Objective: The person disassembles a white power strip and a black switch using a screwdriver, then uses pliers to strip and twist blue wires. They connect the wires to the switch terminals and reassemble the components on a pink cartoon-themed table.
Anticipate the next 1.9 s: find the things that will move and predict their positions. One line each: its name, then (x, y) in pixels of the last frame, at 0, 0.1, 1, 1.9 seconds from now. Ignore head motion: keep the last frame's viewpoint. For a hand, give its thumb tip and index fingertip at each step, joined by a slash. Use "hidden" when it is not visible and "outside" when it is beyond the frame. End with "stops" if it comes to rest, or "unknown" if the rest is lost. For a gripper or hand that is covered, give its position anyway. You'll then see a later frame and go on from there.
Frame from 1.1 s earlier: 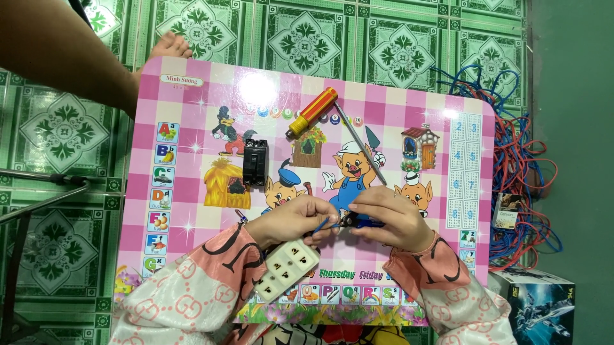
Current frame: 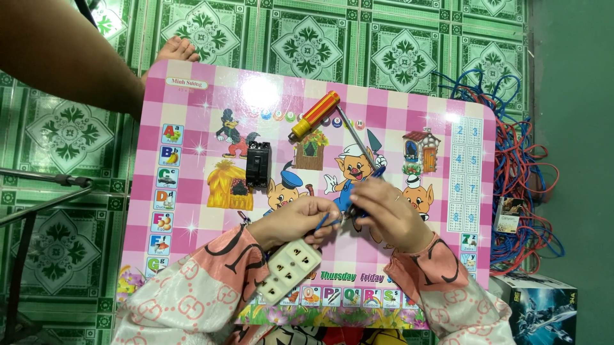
white power strip with blue wires: (288, 271) (290, 270) (312, 255) (305, 264)
blue-handled pliers: (359, 203) (371, 185) (386, 188) (366, 204)
left hand: (336, 214)/(335, 228) (334, 206)/(334, 220) (330, 198)/(331, 192) (337, 217)/(342, 211)
right hand: (355, 219)/(352, 195) (366, 210)/(361, 183) (377, 191)/(377, 166) (362, 204)/(363, 189)

